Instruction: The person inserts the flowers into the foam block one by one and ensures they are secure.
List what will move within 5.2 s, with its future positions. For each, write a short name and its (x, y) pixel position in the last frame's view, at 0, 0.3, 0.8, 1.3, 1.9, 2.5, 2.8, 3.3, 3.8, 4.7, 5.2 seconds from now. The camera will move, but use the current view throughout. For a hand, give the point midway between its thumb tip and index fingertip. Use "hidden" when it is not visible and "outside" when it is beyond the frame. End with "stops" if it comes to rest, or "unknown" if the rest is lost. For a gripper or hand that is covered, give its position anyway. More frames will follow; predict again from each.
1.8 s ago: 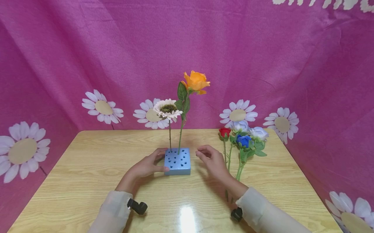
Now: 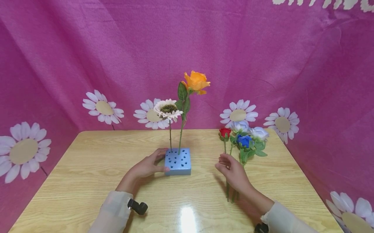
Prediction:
right hand: (219, 157) (221, 160) (222, 163) (225, 164) (226, 165) (224, 167) (223, 168) (223, 169) (225, 168) (223, 167) (222, 165)

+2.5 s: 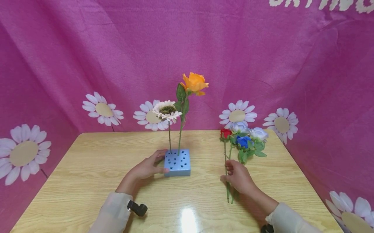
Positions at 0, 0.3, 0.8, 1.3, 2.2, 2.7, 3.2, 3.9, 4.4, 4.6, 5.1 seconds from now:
red rose: (225, 146) (223, 145) (223, 145) (221, 145) (218, 145) (217, 144) (219, 140) (221, 138) (219, 139) (215, 142) (215, 137)
right hand: (224, 168) (222, 169) (223, 169) (224, 169) (222, 167) (221, 166) (222, 163) (220, 159) (217, 156) (214, 159) (212, 158)

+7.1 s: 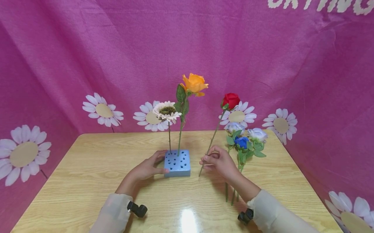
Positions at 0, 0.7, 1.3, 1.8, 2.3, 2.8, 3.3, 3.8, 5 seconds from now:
red rose: (221, 118) (215, 111) (209, 107) (202, 108) (197, 114) stops
right hand: (207, 155) (200, 145) (195, 140) (191, 140) (189, 145) (188, 146) (189, 144) (196, 144) (224, 157)

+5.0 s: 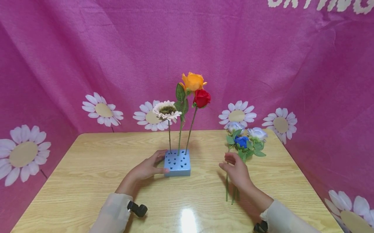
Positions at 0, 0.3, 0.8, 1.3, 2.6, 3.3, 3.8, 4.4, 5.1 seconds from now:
pale lavender-blue rose: (231, 138) (231, 138) (231, 138) (231, 138) (231, 136) (230, 136) (229, 135) (226, 131) (224, 126)
right hand: (224, 157) (226, 161) (228, 164) (227, 165) (224, 159) (220, 159) (218, 159) (216, 159) (212, 159)

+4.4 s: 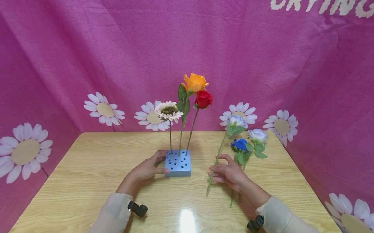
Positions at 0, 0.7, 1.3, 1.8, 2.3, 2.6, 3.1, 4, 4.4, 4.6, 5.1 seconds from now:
pale lavender-blue rose: (227, 132) (225, 127) (227, 121) (230, 119) (229, 116) (226, 113) (217, 109) (208, 109) (201, 109) (198, 110) (189, 113)
right hand: (216, 160) (212, 160) (209, 162) (206, 161) (202, 158) (199, 156) (193, 151) (182, 147) (177, 145) (176, 146) (173, 148)

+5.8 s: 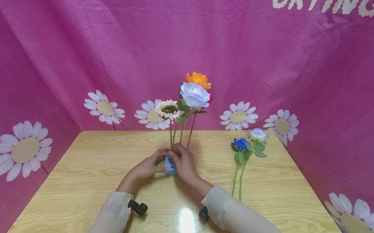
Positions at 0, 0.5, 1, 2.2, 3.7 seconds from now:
right hand: (172, 150) (172, 150) (176, 150) (195, 154) (234, 166)

